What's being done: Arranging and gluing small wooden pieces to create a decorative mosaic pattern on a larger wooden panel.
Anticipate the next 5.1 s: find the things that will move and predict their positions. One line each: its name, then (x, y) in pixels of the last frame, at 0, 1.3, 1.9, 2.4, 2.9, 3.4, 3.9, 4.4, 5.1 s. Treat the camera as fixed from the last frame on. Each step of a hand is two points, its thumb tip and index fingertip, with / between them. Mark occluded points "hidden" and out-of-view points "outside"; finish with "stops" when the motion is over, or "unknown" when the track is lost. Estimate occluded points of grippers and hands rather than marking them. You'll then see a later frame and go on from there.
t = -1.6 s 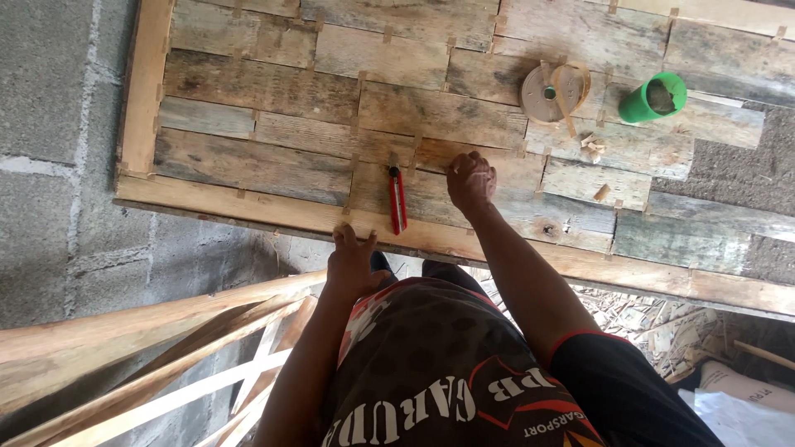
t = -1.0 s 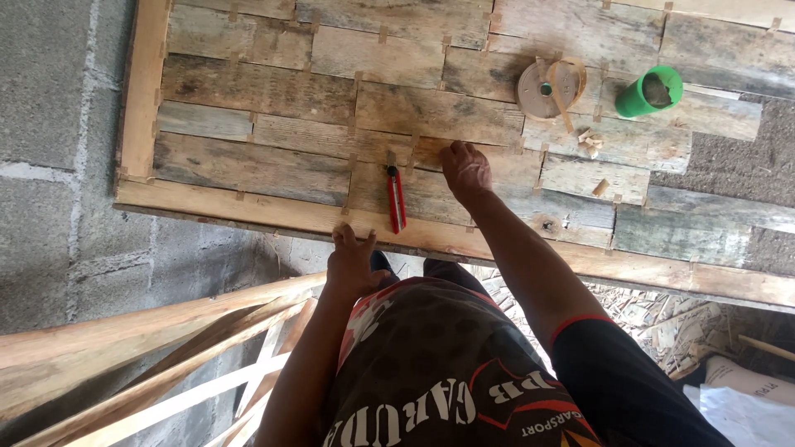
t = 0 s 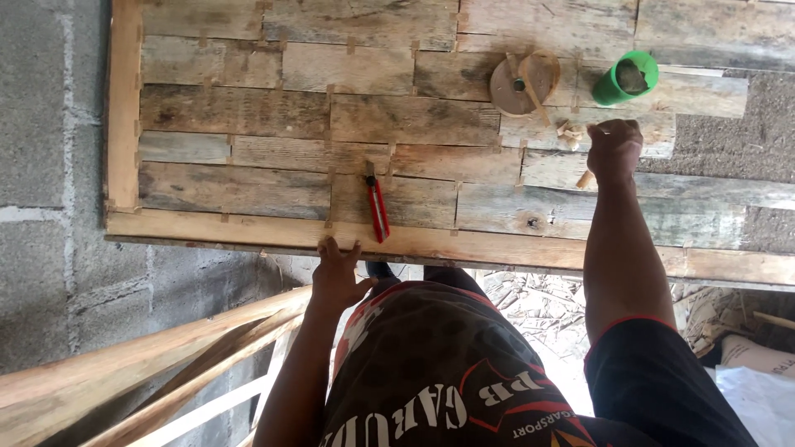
right hand: (591, 128)/(598, 131) (590, 132)/(588, 129) (599, 129)/(592, 129) (601, 133)/(593, 129) (592, 134)/(584, 124) (580, 135)/(587, 135) (577, 140)/(584, 126) (572, 145)/(574, 144) (586, 135)/(589, 130)

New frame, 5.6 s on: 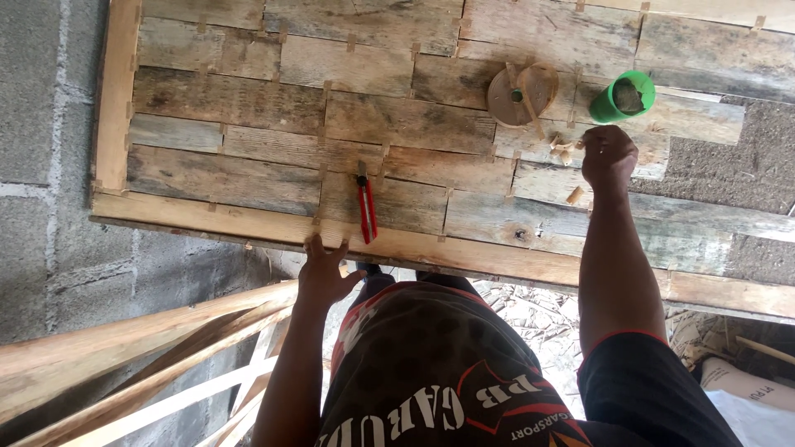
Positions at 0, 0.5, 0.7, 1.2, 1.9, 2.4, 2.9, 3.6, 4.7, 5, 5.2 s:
red utility knife: (366, 206) (366, 206) (366, 206) (366, 206) (355, 198) (379, 175) (352, 178) (352, 198) (408, 145) (417, 140) (419, 142)
left hand: (365, 276)/(347, 238) (365, 276)/(347, 239) (364, 276)/(346, 241) (363, 277)/(345, 239) (358, 289)/(338, 239) (353, 296)/(339, 242) (348, 296)/(341, 244) (344, 295)/(340, 246) (353, 290)/(338, 242) stops
right hand: (589, 132)/(588, 135) (586, 135)/(594, 139) (607, 126)/(603, 128) (404, 204)/(416, 186) (353, 217)/(366, 188) (358, 188)/(360, 188) (332, 192)/(339, 193) (338, 213)/(346, 214) (392, 158)/(399, 154) (402, 152)/(408, 152) (405, 157)/(416, 158)

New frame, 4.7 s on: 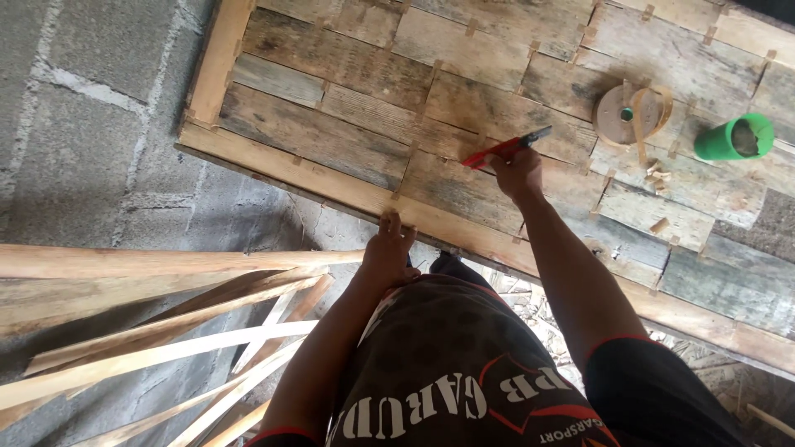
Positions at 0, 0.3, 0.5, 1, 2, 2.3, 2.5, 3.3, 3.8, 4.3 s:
red utility knife: (507, 148) (516, 145) (515, 148) (518, 133) (518, 121) (527, 124) (523, 126) (532, 120) (552, 80) (569, 62)
left hand: (417, 275)/(413, 225) (419, 276)/(413, 227) (421, 275)/(414, 227) (420, 275)/(412, 228) (418, 273)/(413, 233) (418, 272)/(414, 232) (418, 272)/(413, 232) (424, 267)/(416, 230) (426, 263)/(418, 219) (427, 261)/(416, 218)
right hand: (488, 157)/(494, 154) (498, 153)/(502, 155) (497, 159)/(507, 163) (500, 142)/(510, 143) (500, 133)/(511, 137) (507, 132)/(514, 137) (503, 135)/(511, 137) (516, 131)/(523, 133) (540, 87)/(551, 97) (538, 77)/(546, 82)

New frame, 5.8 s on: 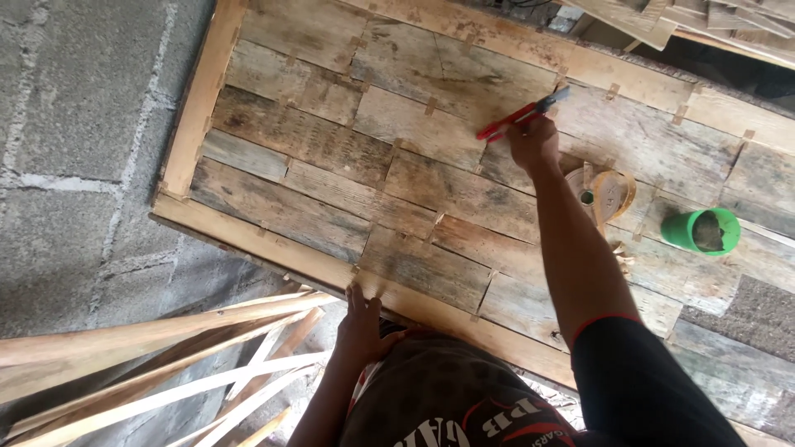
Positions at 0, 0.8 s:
red utility knife: (523, 114) (576, 119)
right hand: (509, 126)/(518, 131) (553, 127)/(565, 134)

